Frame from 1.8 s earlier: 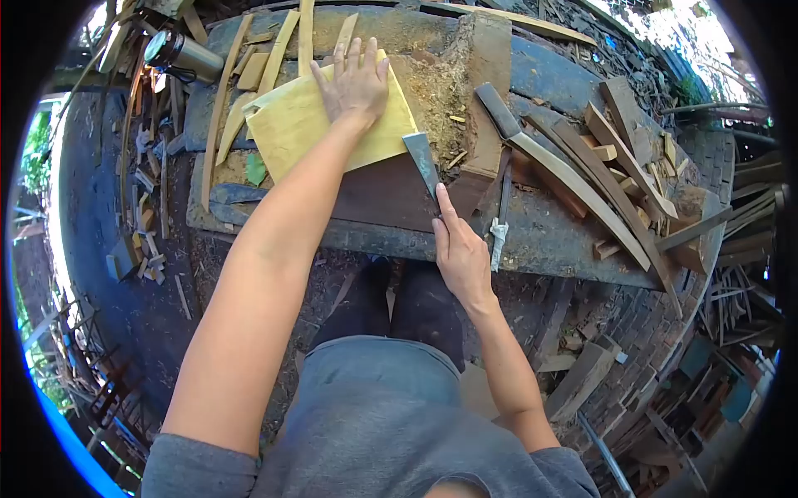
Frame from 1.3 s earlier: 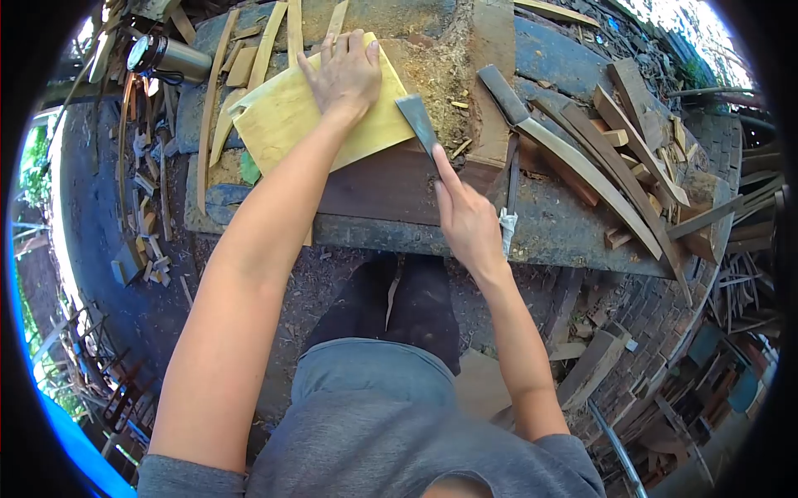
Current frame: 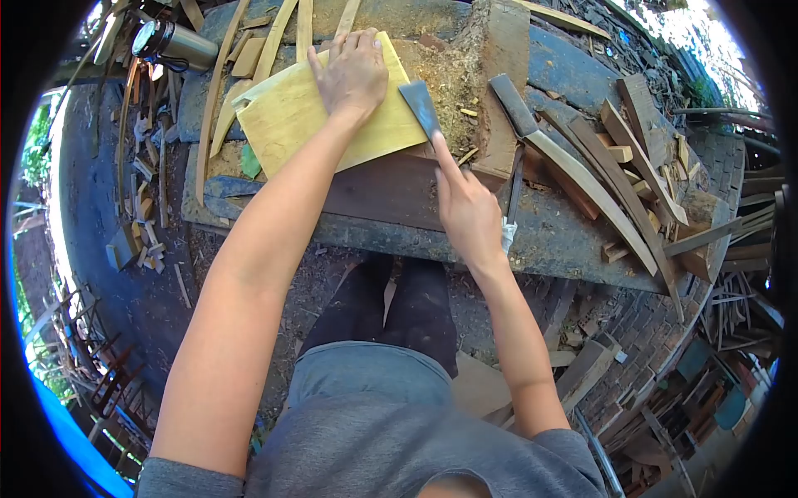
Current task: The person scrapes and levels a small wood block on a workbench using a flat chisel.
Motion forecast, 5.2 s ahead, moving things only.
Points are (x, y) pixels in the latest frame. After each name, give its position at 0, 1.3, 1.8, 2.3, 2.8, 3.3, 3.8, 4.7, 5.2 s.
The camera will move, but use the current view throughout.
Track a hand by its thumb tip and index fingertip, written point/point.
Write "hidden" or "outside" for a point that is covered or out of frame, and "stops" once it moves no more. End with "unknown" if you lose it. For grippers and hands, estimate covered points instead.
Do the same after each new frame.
yellow wood block: (327, 107) (321, 107) (322, 109) (321, 105) (322, 103) (324, 103) (321, 103) (327, 106) (339, 119)
flat chisel with wooden handle: (433, 128) (427, 161) (426, 138) (418, 107) (427, 140) (412, 74) (409, 74) (466, 220) (420, 240)
left hand: (377, 41)/(370, 27) (376, 47)/(373, 33) (371, 46)/(369, 32) (373, 42)/(370, 30) (372, 40)/(367, 28) (366, 37)/(362, 27) (365, 37)/(358, 28) (384, 51)/(381, 33) (400, 93)/(407, 60)
right hand: (440, 177)/(441, 136) (433, 205)/(432, 163) (433, 187)/(432, 144) (426, 157)/(423, 117) (435, 189)/(432, 150) (419, 115)/(418, 82) (416, 114)/(415, 80) (466, 237)/(467, 202) (414, 282)/(428, 243)

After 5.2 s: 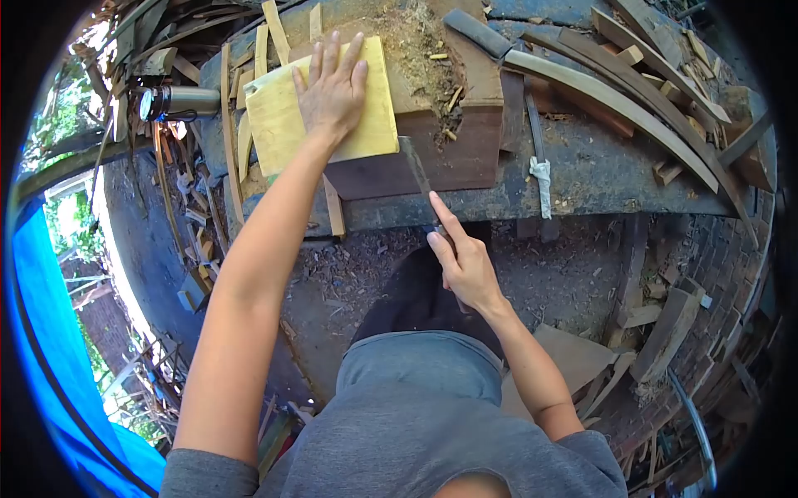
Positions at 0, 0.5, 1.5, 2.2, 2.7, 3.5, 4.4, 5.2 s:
flat chisel with wooden handle: (426, 193) (424, 182) (417, 155) (412, 138) (412, 139) (410, 131) (406, 122) (420, 147)
left hand: (363, 65)/(358, 35) (354, 59)/(347, 33) (353, 57)/(343, 32) (350, 57)/(339, 34) (348, 56)/(336, 32) unknown
right hand: (431, 237)/(437, 194) (432, 224)/(433, 180) (430, 199)/(428, 156) (426, 182)/(422, 142) (427, 182)/(421, 141) (428, 174)/(421, 133) (424, 168)/(417, 125) (434, 191)/(426, 149)

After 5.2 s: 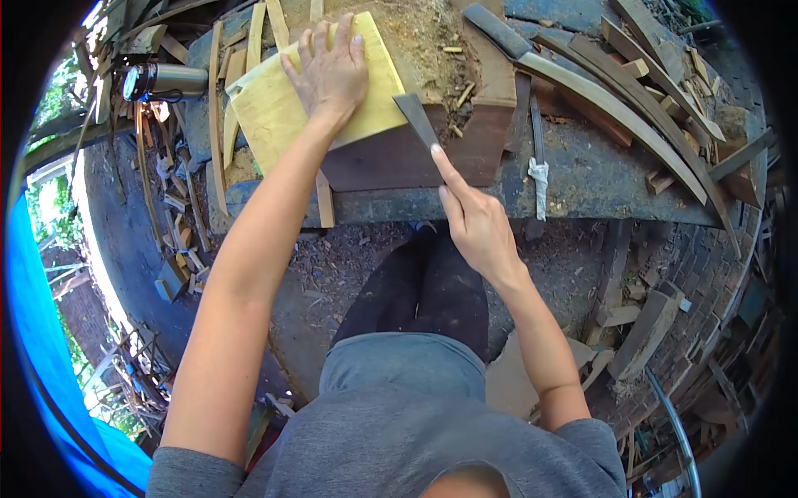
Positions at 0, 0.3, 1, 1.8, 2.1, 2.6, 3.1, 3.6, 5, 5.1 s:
flat chisel with wooden handle: (431, 142) (431, 142) (429, 130) (402, 72) (408, 92) (389, 44) (440, 149) (421, 135) (415, 114) (430, 152)
right hand: (443, 190)/(438, 145) (442, 190)/(439, 146) (442, 173)/(433, 129) (426, 122)/(415, 85) (426, 142)/(415, 107) (411, 82)/(400, 54) (456, 198)/(449, 152) (432, 187)/(430, 138) (434, 175)/(429, 128) (439, 194)/(435, 147)

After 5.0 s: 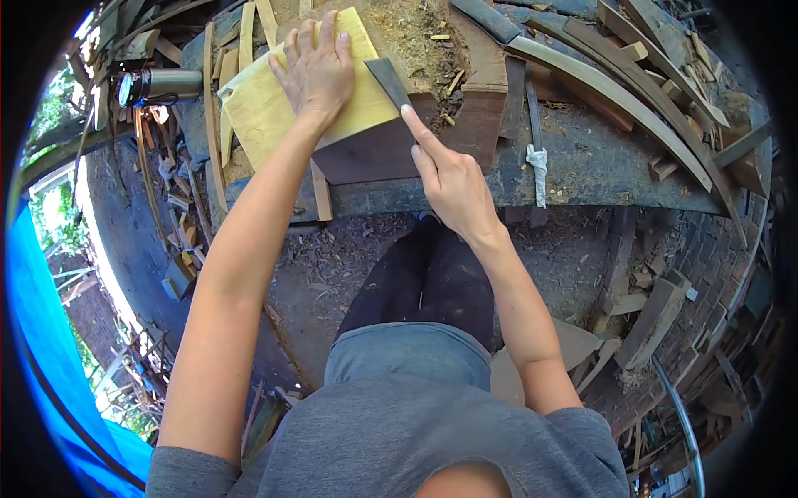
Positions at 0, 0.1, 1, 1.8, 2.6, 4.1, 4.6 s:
flat chisel with wooden handle: (401, 105) (418, 142) (401, 103) (417, 134) (420, 132) (408, 139) (414, 151)
right hand: (424, 166)/(417, 118) (430, 185)/(423, 137) (418, 156)/(406, 114) (427, 175)/(415, 131) (434, 182)/(426, 137) (416, 186)/(418, 139) (422, 203)/(420, 158)

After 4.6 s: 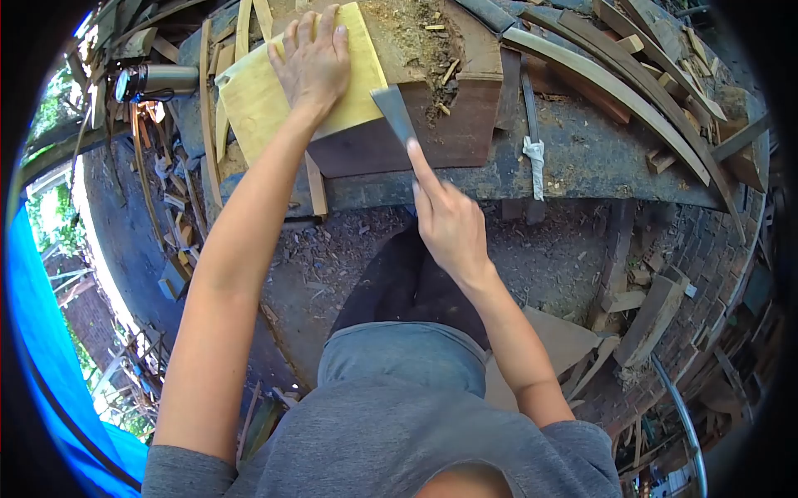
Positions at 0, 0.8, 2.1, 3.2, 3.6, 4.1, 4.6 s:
flat chisel with wooden handle: (409, 138) (396, 102) (407, 109) (425, 149) (420, 155) (403, 138) (389, 91)
left hand: (342, 31)/(332, 5) (342, 29)/(326, 6) (326, 24)/(313, 6) (331, 24)/(314, 5) (331, 24)/(313, 6) (318, 20)/(290, 12) (309, 21)/(283, 7)
right hand: (417, 191)/(414, 145) (411, 152)/(403, 107) (423, 162)/(405, 119) (444, 199)/(431, 155) (430, 204)/(429, 155) (401, 188)/(411, 138) (386, 144)/(392, 92)

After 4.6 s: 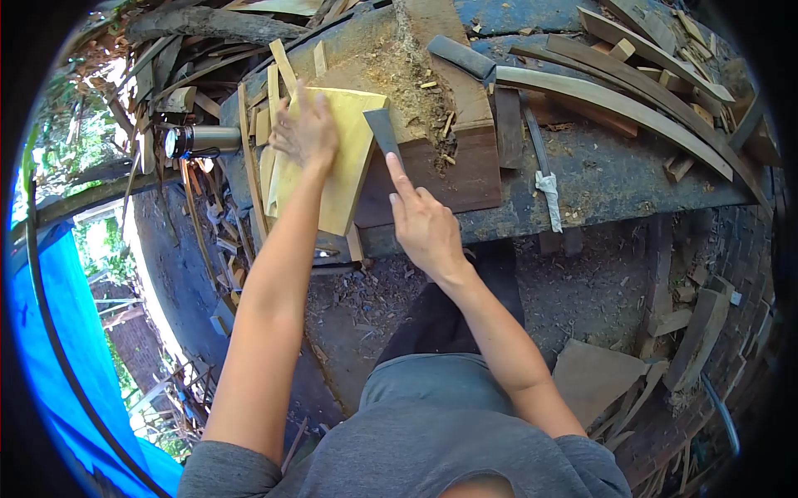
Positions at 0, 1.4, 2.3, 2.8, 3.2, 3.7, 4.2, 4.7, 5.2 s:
flat chisel with wooden handle: (391, 153) (397, 158) (417, 151) (434, 181) (429, 181) (418, 182) (423, 170) (425, 178) (420, 179)
left hand: (322, 94)/(299, 81) (353, 93)/(336, 75) (359, 92)/(341, 76) (383, 123)/(376, 90) (379, 117)/(369, 80) (370, 110)/(350, 77) unknown
right hand: (395, 199)/(394, 154) (396, 176)/(397, 145) (412, 150)/(415, 123) (429, 189)/(434, 160) (423, 188)/(430, 156) (416, 191)/(419, 163) (419, 171)/(420, 151) (421, 179)/(419, 157) (416, 184)/(418, 162)

